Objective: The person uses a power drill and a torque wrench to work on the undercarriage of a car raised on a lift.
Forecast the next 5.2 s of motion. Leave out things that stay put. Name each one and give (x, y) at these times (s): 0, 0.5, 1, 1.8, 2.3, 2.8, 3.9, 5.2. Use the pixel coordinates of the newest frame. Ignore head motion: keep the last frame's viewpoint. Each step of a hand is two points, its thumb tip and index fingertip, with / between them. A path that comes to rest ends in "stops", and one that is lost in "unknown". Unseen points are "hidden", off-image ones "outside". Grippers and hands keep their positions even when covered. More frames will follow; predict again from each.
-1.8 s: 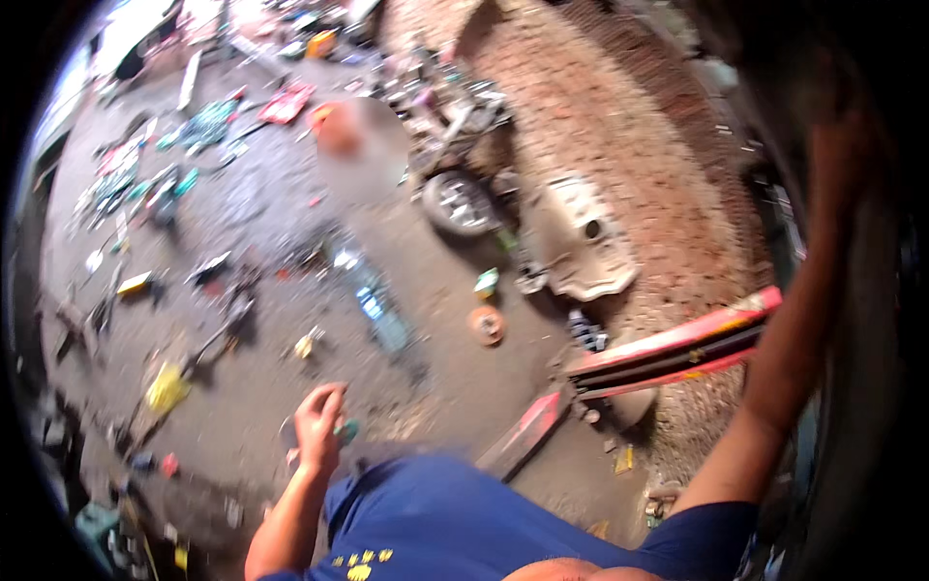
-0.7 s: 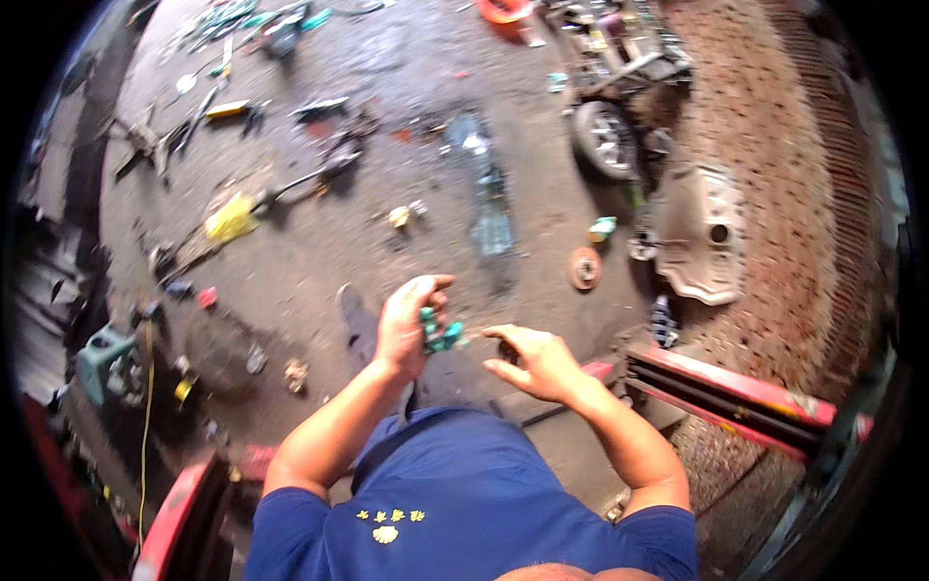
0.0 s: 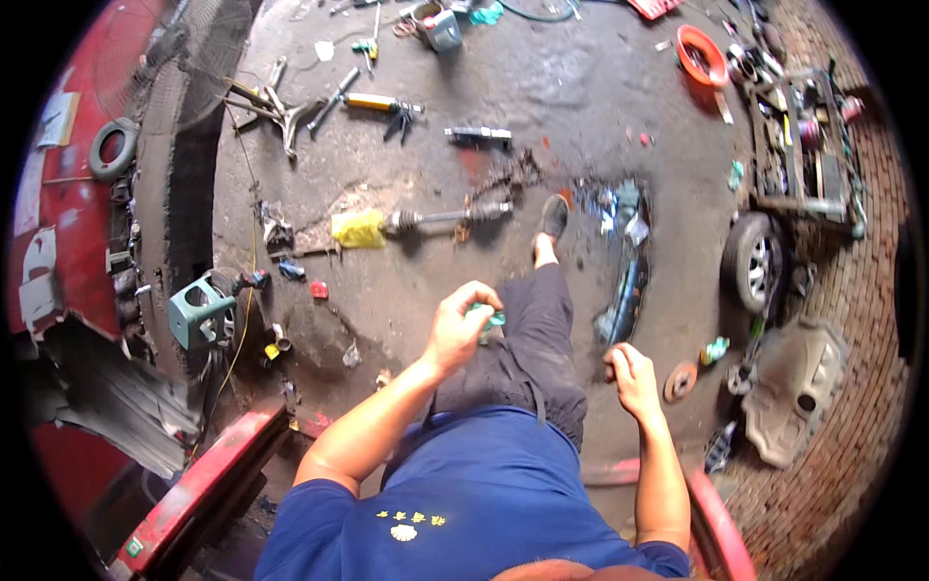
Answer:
small green rag: (491, 318) (473, 136) (457, 9) outside outside outside outside hidden
left hand: (486, 307)/(493, 308) (468, 114)/(465, 129) outside/(452, 10) outside outside outside outside outside
right hand: (612, 353)/(605, 357) (696, 129)/(700, 144) (692, 26)/(708, 40) outside outside outside outside outside

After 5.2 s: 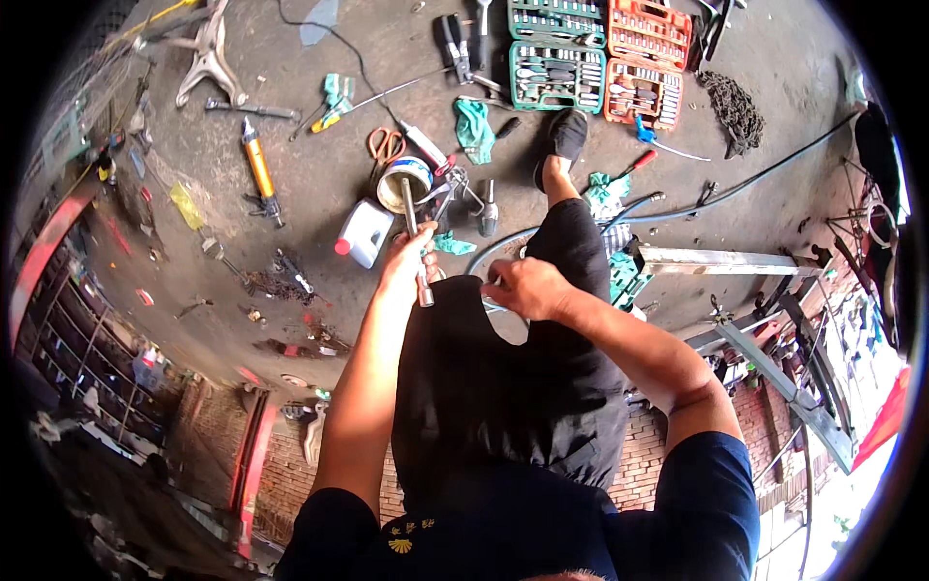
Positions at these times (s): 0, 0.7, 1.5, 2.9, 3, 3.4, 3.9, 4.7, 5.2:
small green rag: hidden (320, 361) hidden (428, 395) hidden hidden hidden hidden hidden
long steel socket extension bar: (415, 243) (300, 367) (358, 401) (463, 385) (467, 387) (467, 364) (430, 330) (418, 275) (441, 280)
left hand: (428, 231)/(434, 228) (319, 343)/(322, 340) (401, 367)/(404, 366) (445, 378)/(445, 366) (460, 371)/(457, 354) (471, 350)/(470, 354) (441, 331)/(441, 335) (446, 285)/(435, 289) (467, 283)/(457, 283)
right hand: (487, 292)/(501, 282) (367, 380)/(379, 371) (445, 357)/(452, 351) (444, 370)/(444, 363) (450, 381)/(449, 366) (516, 358)/(510, 340) (530, 328)/(527, 326) (539, 274)/(540, 269) (565, 273)/(558, 279)

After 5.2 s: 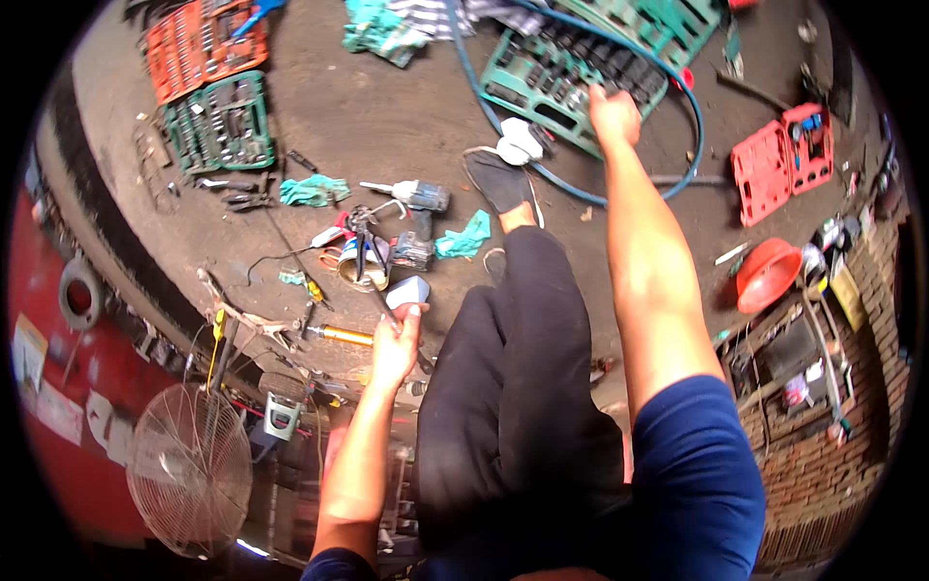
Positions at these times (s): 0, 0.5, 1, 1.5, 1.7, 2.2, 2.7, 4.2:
long steel socket extension bar: (399, 331) (451, 509) (449, 567) (461, 457) (516, 458) (484, 462) (363, 580) outside
cordless impact wrench: (420, 216) (420, 216) (420, 216) (420, 216) (436, 205) (416, 316) outside outside
black deep socket: hidden hidden hidden (420, 427) (490, 430) (443, 428) (274, 555) outside
left hand: (416, 309)/(425, 311) (470, 462)/(471, 438) (478, 536)/(486, 521) (467, 448)/(474, 442) (519, 455)/(525, 449) (490, 463)/(495, 455) (318, 579)/outside (487, 580)/outside
right hand: (593, 91)/(612, 102) outside/(480, 558) outside (443, 227)/(460, 222) (425, 196)/(440, 189) (426, 305)/(427, 271) outside outside

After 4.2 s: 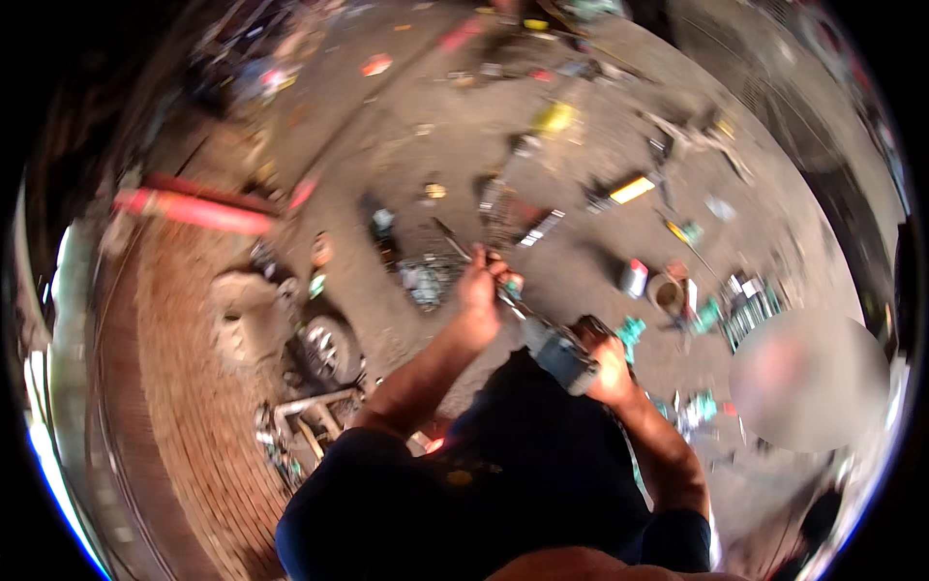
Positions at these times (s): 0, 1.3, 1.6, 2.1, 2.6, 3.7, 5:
small green rag: (511, 290) (331, 186) (316, 158) (249, 101) (201, 57) (182, 56) hidden
long steel socket extension bar: (493, 283) (327, 183) (313, 166) (243, 113) (189, 60) (164, 60) (165, 60)
cordless impact wrench: (575, 356) (380, 156) (358, 137) (284, 75) (227, 40) (201, 48) (206, 54)
black deep socket: (444, 231) (283, 179) (276, 174) (207, 131) (169, 76) (141, 76) (141, 74)
left hand: (477, 243)/(492, 256) (307, 182)/(313, 180) (298, 161)/(303, 158) (238, 100)/(243, 103) (189, 49)/(191, 54) (176, 47)/(168, 54) (170, 53)/(169, 61)
right hand: (562, 358)/(562, 333) (393, 180)/(381, 174) (365, 150)/(360, 156) (292, 94)/(292, 94) (224, 44)/(222, 50) (197, 54)/(195, 60) (198, 54)/(198, 57)

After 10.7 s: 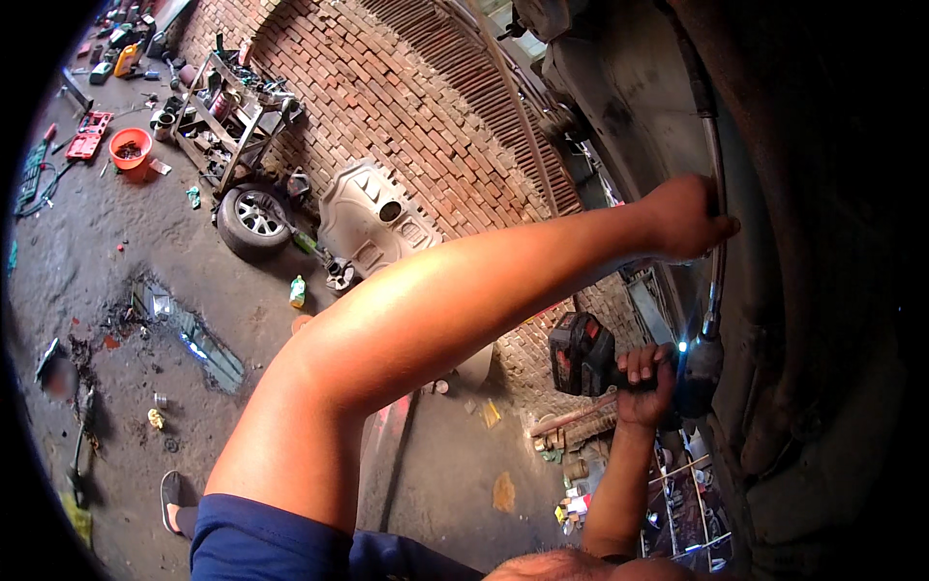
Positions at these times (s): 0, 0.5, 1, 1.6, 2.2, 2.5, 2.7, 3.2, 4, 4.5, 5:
small green rag: hidden hidden hidden hidden hidden (641, 139) (632, 53) (652, 29) hidden hidden hidden
black deep socket: (700, 90) (699, 91) (700, 93) (700, 97) (707, 97) (708, 104) (710, 106) (708, 112) (695, 98) (709, 96) (715, 99)
left hand: (735, 230)/(711, 229) (732, 230)/(712, 226) (731, 233)/(710, 231) (730, 235)/(707, 232) (728, 243)/(712, 232) (652, 96)/(666, 91) (623, 4)/(642, 5) outside (725, 202)/(708, 186) (734, 198)/(719, 199) (737, 198)/(720, 197)

